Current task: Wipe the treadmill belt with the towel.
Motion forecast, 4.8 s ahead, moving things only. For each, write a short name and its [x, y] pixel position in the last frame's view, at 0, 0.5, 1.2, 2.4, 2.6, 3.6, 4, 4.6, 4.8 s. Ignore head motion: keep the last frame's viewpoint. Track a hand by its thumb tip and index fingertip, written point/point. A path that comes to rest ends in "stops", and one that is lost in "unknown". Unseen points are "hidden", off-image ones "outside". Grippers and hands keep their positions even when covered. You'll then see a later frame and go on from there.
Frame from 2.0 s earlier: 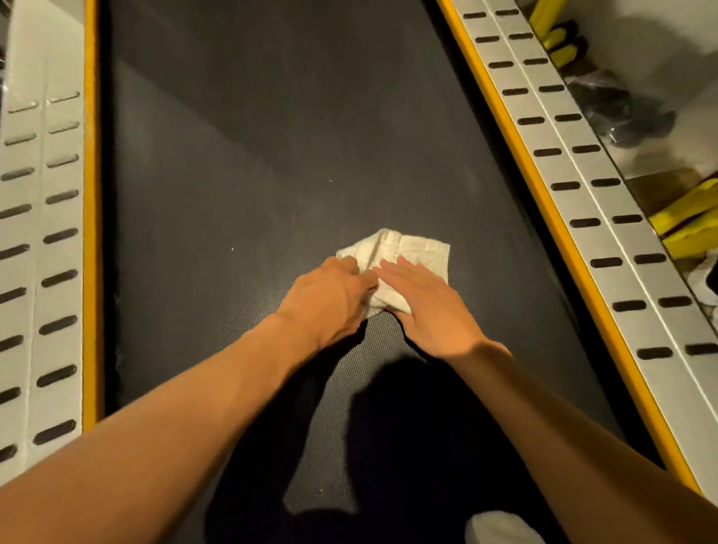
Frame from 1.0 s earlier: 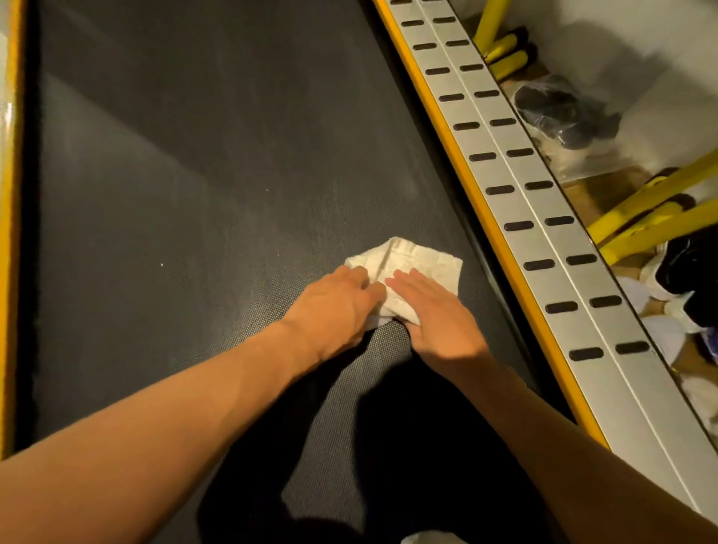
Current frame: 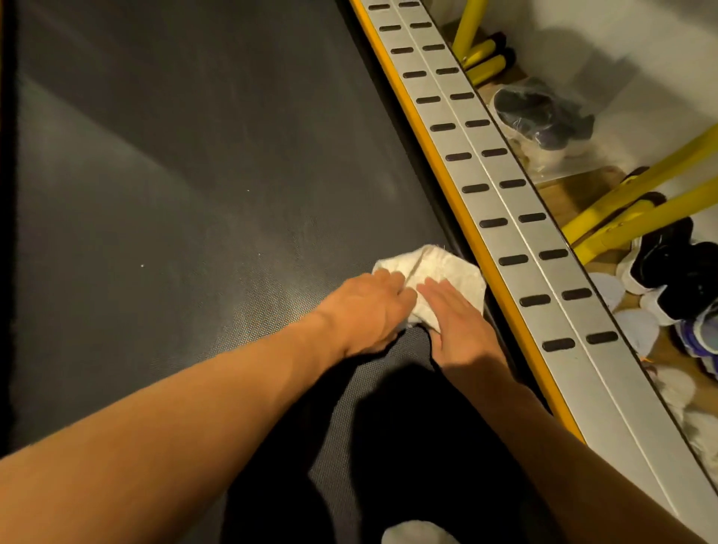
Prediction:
white towel: [430, 284] [405, 325] [305, 329] [199, 411] [196, 403] [155, 393] [148, 404] [157, 413] [146, 414]
left hand: [409, 317]/[403, 299] [377, 358]/[374, 338] [277, 370]/[274, 348] [163, 490]/[167, 459] [154, 470]/[160, 439] [146, 458]/[127, 446] [146, 467]/[129, 453] [137, 475]/[139, 423] [115, 480]/[119, 424]
right hand: [431, 322]/[426, 284] [386, 363]/[390, 334] [296, 368]/[285, 325] [226, 457]/[182, 422] [221, 440]/[179, 405] [208, 419]/[144, 403] [184, 431]/[138, 409] [186, 436]/[137, 411] [170, 443]/[127, 412]

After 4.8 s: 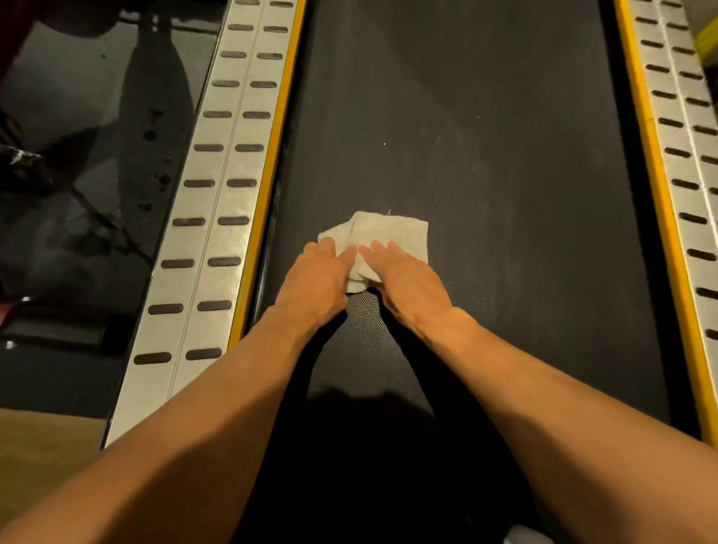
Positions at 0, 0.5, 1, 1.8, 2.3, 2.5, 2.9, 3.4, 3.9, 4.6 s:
white towel: [375, 246] [337, 238] [319, 254] [389, 282] [456, 287] [476, 313] [505, 322] [556, 340] [606, 366] [640, 387]
left hand: [340, 281]/[351, 246] [316, 274]/[311, 236] [304, 296]/[296, 265] [364, 311]/[375, 268] [432, 314]/[442, 271] [454, 344]/[472, 302] [480, 345]/[495, 305] [532, 365]/[550, 328] [573, 385]/[601, 358] [585, 397]/[611, 374]
right hand: [382, 274]/[359, 240] [354, 270]/[324, 234] [338, 288]/[298, 255] [407, 321]/[382, 280] [463, 328]/[451, 285] [490, 363]/[473, 318] [513, 367]/[501, 323] [570, 386]/[560, 344] [608, 409]/[604, 370] [609, 406]/[637, 385]

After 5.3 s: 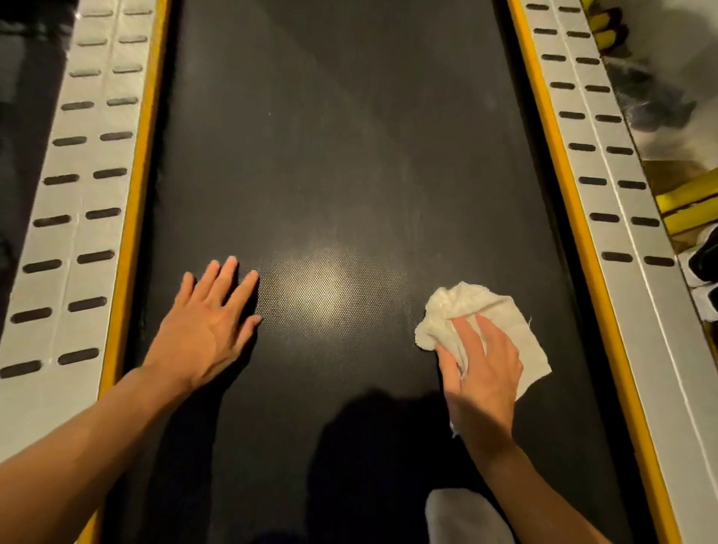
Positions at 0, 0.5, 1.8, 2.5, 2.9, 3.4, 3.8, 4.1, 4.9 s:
white towel: [480, 334] [478, 334] [477, 347] [508, 400] [468, 460] [385, 435] [360, 472] [311, 407] [261, 409]
left hand: [256, 316]/[247, 279] [237, 350]/[229, 308] [222, 418]/[204, 380] [222, 419]/[204, 380] [222, 420]/[204, 381] [220, 420]/[203, 379] [213, 419]/[201, 378] [214, 418]/[203, 377] [99, 517]/[56, 470]
right hand: [447, 346]/[460, 321] [445, 345]/[458, 319] [442, 345]/[450, 321] [464, 390]/[492, 362] [428, 445]/[435, 425] [350, 434]/[347, 404] [324, 480]/[322, 437] [274, 426]/[278, 390] [212, 426]/[218, 391]

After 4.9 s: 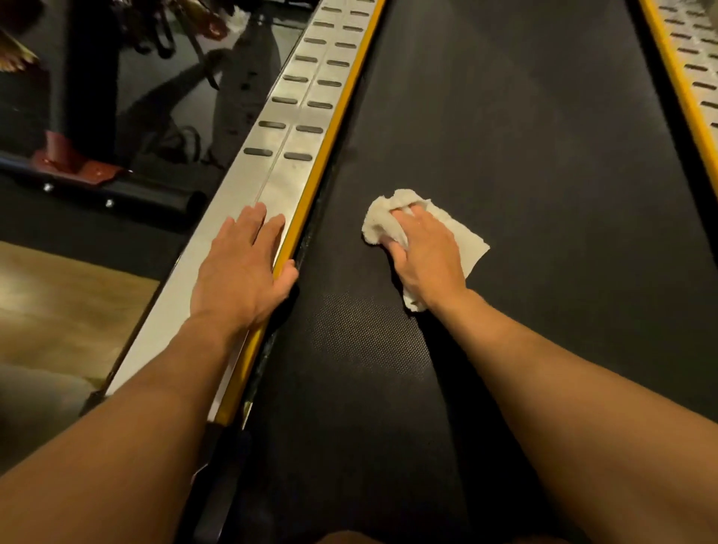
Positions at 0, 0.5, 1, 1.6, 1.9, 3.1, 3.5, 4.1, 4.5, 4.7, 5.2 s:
white towel: [420, 238] [378, 237] [369, 255] [356, 284] [360, 339] [459, 383] [482, 353] [567, 364] [603, 390] [632, 376] [687, 406]
left hand: [292, 260]/[276, 213] [292, 255]/[277, 209] [289, 253]/[276, 208] [294, 252]/[280, 206] [294, 253]/[283, 211] [365, 296]/[363, 271] [365, 291]/[364, 266] [410, 310]/[412, 280] [472, 310]/[470, 280] stops
right hand: [380, 236]/[385, 218] [348, 242]/[351, 216] [341, 265]/[335, 235] [327, 305]/[318, 275] [346, 361]/[329, 332] [430, 397]/[424, 359] [450, 355]/[447, 323] [530, 355]/[524, 325] [567, 376]/[564, 348] [595, 353]/[599, 330] [642, 383]/[650, 356]

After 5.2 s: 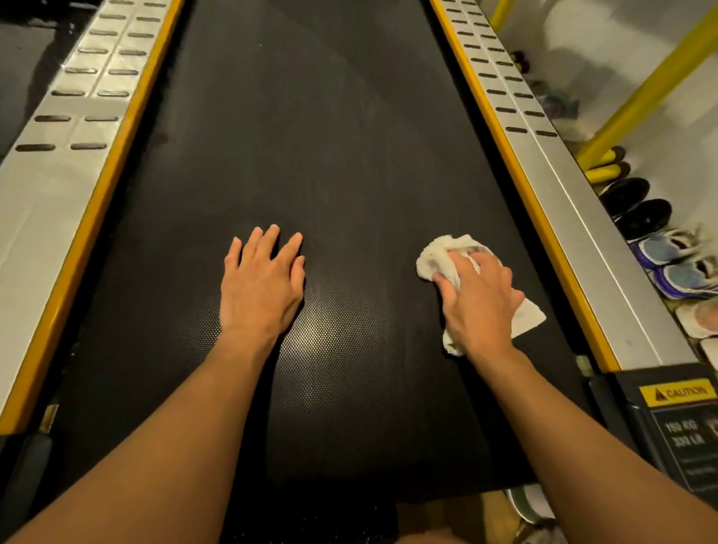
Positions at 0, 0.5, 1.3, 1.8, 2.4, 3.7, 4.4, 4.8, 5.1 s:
white towel: [473, 286] [518, 317] [542, 350] [504, 409] [418, 428] [322, 472] [192, 479] [147, 484] [165, 523]
left hand: [295, 259]/[291, 233] [295, 260]/[291, 234] [366, 361]/[359, 329] [313, 442]/[303, 395] [281, 447]/[283, 389] [259, 534]/[250, 492] [153, 533]/[128, 523] outside/[74, 539] outside
right hand: [440, 278]/[445, 257] [492, 303]/[499, 278] [529, 365]/[541, 327] [456, 399]/[479, 372] [394, 446]/[391, 398] [297, 505]/[288, 444] [170, 515]/[152, 462] [126, 520]/[91, 482] [178, 537]/[110, 530]

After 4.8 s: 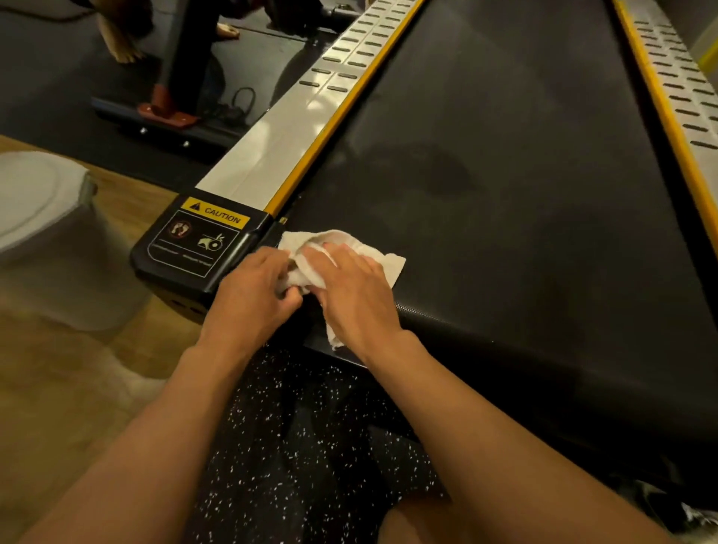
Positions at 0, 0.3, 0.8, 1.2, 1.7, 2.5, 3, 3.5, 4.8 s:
white towel: [334, 269] [337, 297] [396, 325] [490, 350] [668, 401] [559, 421] [339, 346] [293, 336] [306, 260]
left hand: [301, 290]/[294, 274] [309, 335]/[299, 296] [363, 376]/[362, 342] [449, 392]/[453, 354] [605, 417]/[626, 377] [554, 417]/[552, 394] [334, 334]/[328, 312] [293, 308]/[290, 291] [267, 228]/[274, 221]
right hand: [314, 287]/[306, 253] [338, 314]/[308, 283] [401, 356]/[371, 338] [492, 382]/[467, 356] [646, 418]/[627, 375] [516, 418]/[565, 393] [315, 362]/[336, 315] [278, 339]/[285, 304] [309, 290]/[296, 262]

